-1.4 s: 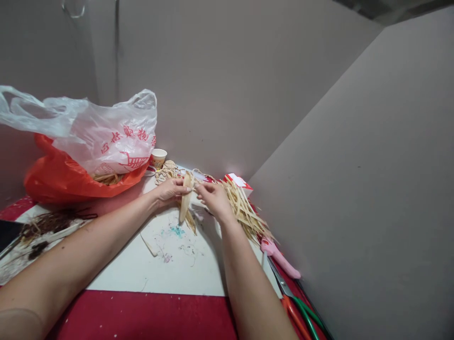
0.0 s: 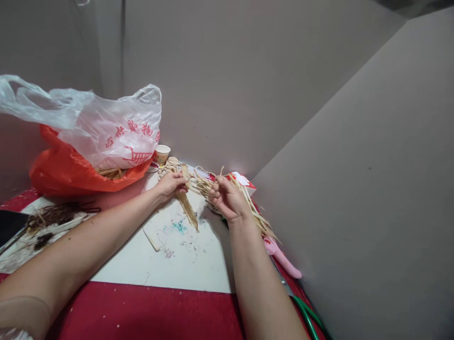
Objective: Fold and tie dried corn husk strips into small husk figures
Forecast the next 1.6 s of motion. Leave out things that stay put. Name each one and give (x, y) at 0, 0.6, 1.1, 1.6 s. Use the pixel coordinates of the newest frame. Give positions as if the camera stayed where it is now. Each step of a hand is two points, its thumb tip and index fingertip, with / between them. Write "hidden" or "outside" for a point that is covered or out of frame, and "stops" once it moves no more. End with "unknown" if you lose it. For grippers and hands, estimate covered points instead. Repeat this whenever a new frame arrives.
wide dried corn husk piece: (186, 176) (195, 191) (197, 198) (197, 200)
left hand: (191, 180)/(187, 182) (195, 190)/(194, 187) (198, 197)/(198, 191) (197, 198)/(198, 189)
right hand: (217, 178)/(219, 181) (240, 178)/(239, 177) (198, 194)/(198, 197) (198, 196)/(199, 199)

